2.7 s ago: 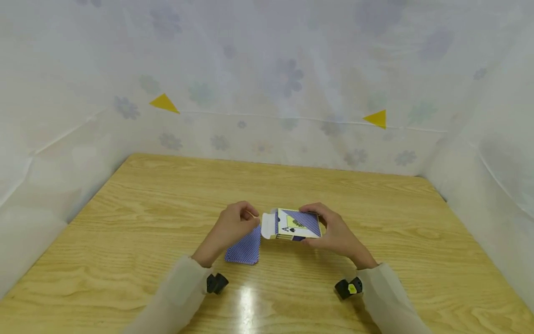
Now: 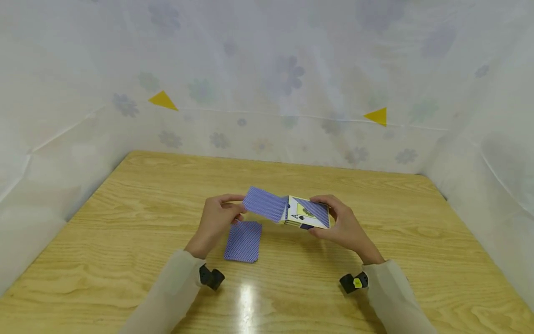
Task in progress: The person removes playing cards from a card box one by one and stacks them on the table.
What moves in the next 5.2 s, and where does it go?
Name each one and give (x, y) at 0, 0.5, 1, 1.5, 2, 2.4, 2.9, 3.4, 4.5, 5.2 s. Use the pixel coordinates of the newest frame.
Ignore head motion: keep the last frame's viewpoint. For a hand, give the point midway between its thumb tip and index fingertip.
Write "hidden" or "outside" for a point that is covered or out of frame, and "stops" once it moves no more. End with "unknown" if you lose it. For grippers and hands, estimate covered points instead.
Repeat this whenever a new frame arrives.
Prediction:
blue-backed playing card: (265, 204) (255, 211) (240, 223) (240, 228) (242, 237) stops
left hand: (248, 203) (238, 198) (236, 199) (235, 204) (238, 214) (238, 218) (236, 221) (236, 223) (239, 225) (240, 226)

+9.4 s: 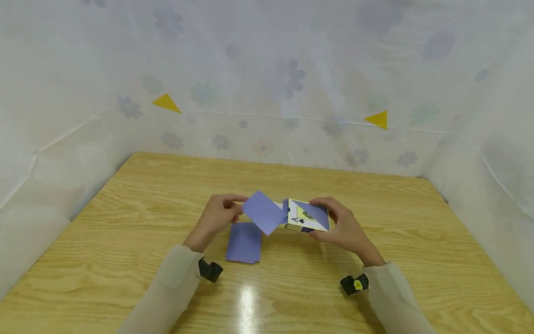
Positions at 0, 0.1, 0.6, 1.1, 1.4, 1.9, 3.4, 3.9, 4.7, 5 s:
blue-backed playing card: (264, 212) (262, 214) (254, 224) (244, 232) (243, 233) (243, 236) (244, 240) (247, 248) stops
left hand: (247, 204) (246, 204) (243, 204) (242, 207) (239, 209) (238, 214) (238, 223) (239, 224) (239, 219) (251, 219)

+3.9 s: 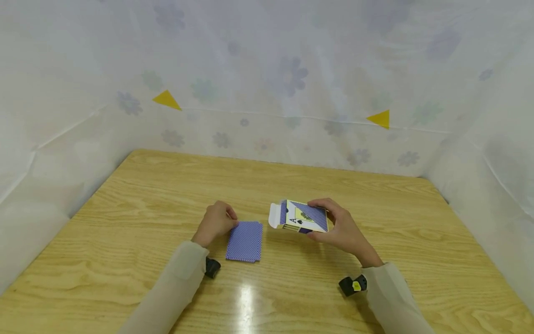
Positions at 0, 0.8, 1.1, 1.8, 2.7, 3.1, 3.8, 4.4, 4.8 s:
blue and white playing card box: (306, 217) (304, 220) (302, 221) (298, 224) (293, 227) (293, 226) (294, 225) (298, 219) (302, 215)
left hand: (239, 222) (239, 218) (252, 218) (267, 221) (273, 233) (273, 232) (275, 231) (269, 222) (270, 220)
right hand: (310, 219) (308, 221) (307, 222) (302, 225) (297, 227) (299, 224) (300, 225) (305, 219) (308, 218)

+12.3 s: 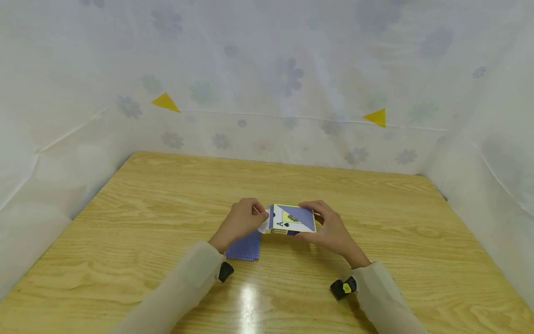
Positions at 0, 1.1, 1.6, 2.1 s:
blue-backed playing card: (271, 217) (272, 213) (269, 212) (264, 208)
left hand: (269, 216) (271, 215) (265, 215) (252, 208)

